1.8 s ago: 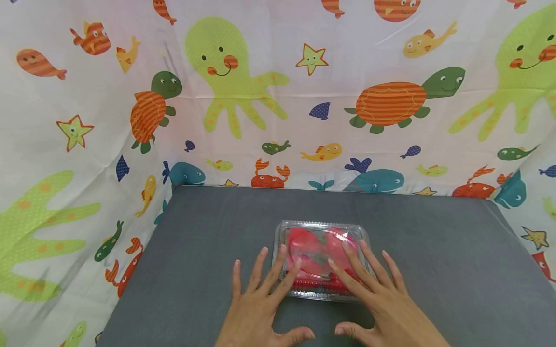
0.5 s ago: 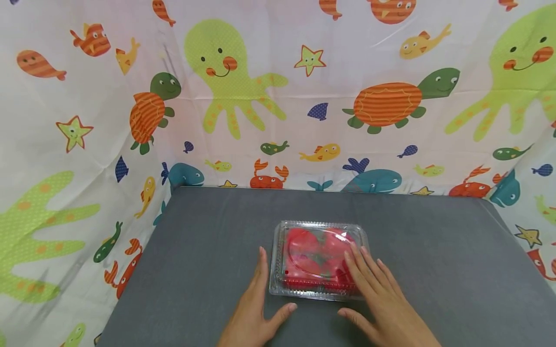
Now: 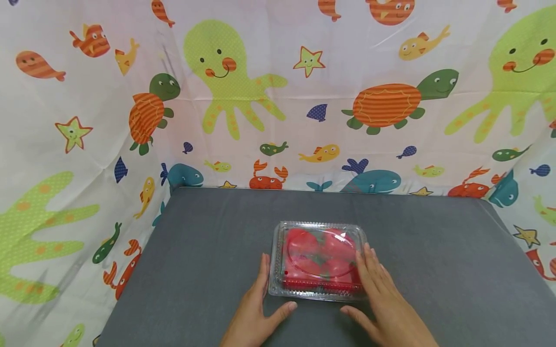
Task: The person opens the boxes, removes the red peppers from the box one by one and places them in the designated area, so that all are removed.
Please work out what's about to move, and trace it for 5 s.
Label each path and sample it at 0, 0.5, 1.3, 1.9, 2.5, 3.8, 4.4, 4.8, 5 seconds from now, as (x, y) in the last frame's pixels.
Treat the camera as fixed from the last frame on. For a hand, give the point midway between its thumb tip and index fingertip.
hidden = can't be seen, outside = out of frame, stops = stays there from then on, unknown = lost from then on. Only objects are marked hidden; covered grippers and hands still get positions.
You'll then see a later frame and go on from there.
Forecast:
right hand: (346, 280) (351, 279) (350, 277) (353, 276) (353, 280) (360, 282) (370, 267) (373, 252) (374, 246)

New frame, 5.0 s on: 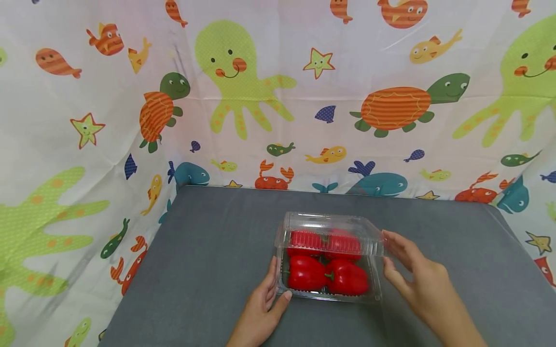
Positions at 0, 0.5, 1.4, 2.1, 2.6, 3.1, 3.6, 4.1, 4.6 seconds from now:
clear plastic clamshell box: (328, 257) (329, 256) (328, 245) stops
right hand: (381, 248) (383, 228) (375, 203) (368, 200) (365, 204) (363, 207) (363, 210) (361, 214) (363, 218)

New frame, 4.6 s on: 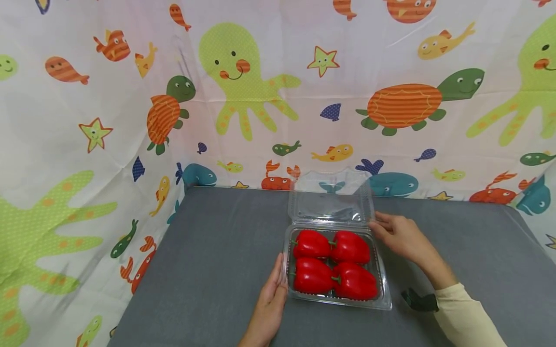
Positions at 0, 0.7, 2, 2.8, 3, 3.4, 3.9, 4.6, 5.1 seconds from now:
right hand: (371, 219) (367, 242) (348, 277) (347, 276) (347, 276) (347, 277) (350, 277) (353, 275) (357, 273)

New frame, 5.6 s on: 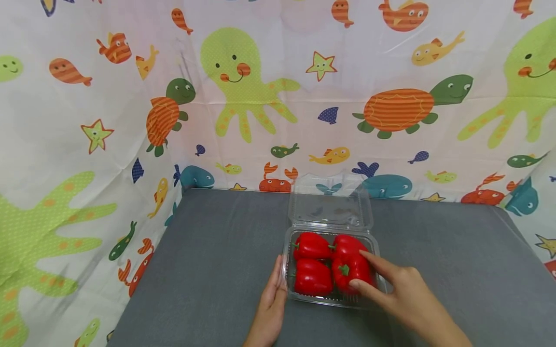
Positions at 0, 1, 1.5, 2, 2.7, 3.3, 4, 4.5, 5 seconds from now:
red bell pepper: (353, 273) (386, 245) (395, 239) (401, 235) (400, 238) (399, 240) (397, 240) (398, 241) (402, 242)
right hand: (356, 267) (389, 241) (398, 235) (402, 232) (398, 234) (396, 236) (394, 236) (393, 233) (363, 242)

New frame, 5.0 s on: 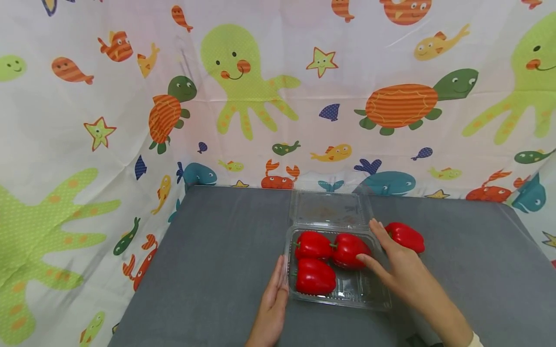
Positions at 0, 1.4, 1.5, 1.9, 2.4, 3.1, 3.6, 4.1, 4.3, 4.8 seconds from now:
right hand: (364, 240) (348, 252) (348, 252) (347, 250) (347, 249) (350, 248) (350, 248) (349, 245) (349, 243) (352, 240)

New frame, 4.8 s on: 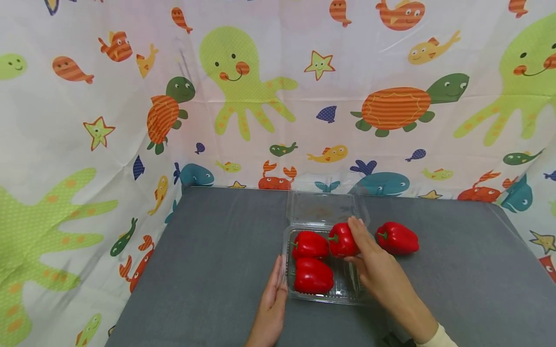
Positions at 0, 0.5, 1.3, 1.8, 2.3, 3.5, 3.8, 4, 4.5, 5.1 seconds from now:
red bell pepper: (347, 240) (349, 239) (361, 236) (370, 234) (380, 232) (408, 228) (418, 228) (424, 229) (436, 234) (444, 238)
right hand: (349, 239) (352, 238) (364, 238) (373, 235) (383, 232) (414, 229) (424, 229) (428, 230) (439, 236) (448, 239)

